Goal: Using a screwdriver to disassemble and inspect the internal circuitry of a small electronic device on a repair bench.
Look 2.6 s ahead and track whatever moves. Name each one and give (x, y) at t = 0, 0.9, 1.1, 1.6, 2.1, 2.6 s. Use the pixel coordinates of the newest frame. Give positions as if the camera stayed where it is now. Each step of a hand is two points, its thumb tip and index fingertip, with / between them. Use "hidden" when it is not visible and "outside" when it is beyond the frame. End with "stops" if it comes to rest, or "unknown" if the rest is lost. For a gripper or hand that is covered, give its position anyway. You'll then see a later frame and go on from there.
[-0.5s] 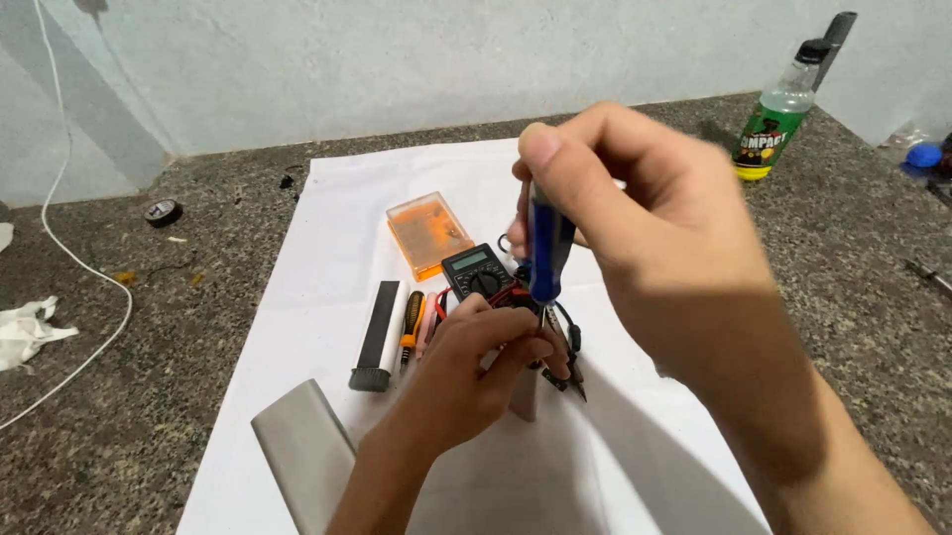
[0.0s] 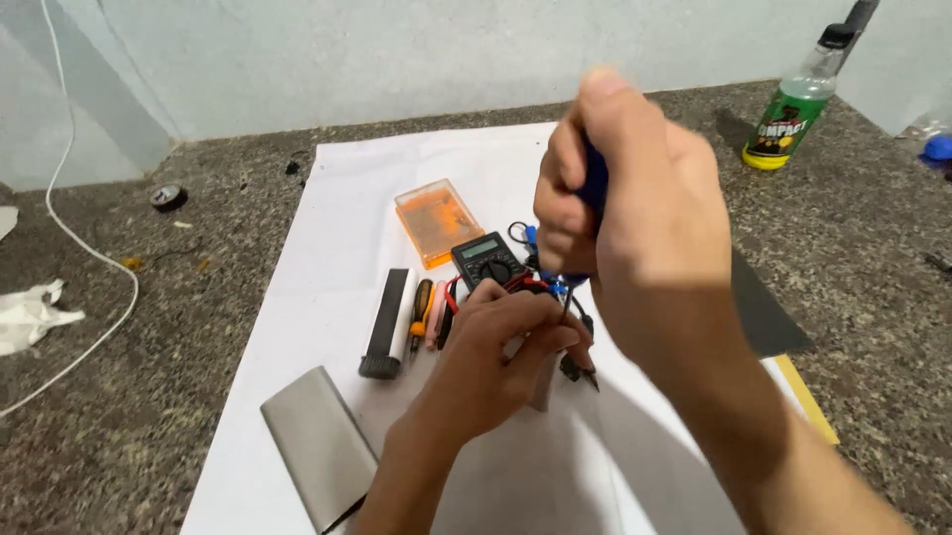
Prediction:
blue-handled screwdriver: (586, 215) (548, 247) (605, 238) (605, 250) (592, 256) (611, 241)
left hand: (571, 328)/(579, 352) (577, 332)/(568, 354) (583, 342)/(578, 356) (587, 341)/(565, 356) (572, 334)/(597, 350) (575, 331)/(590, 357)
right hand: (593, 78)/(583, 175) (546, 140)/(490, 193) (633, 127)/(597, 174) (600, 124)/(661, 230) (583, 127)/(668, 227) (623, 144)/(594, 194)

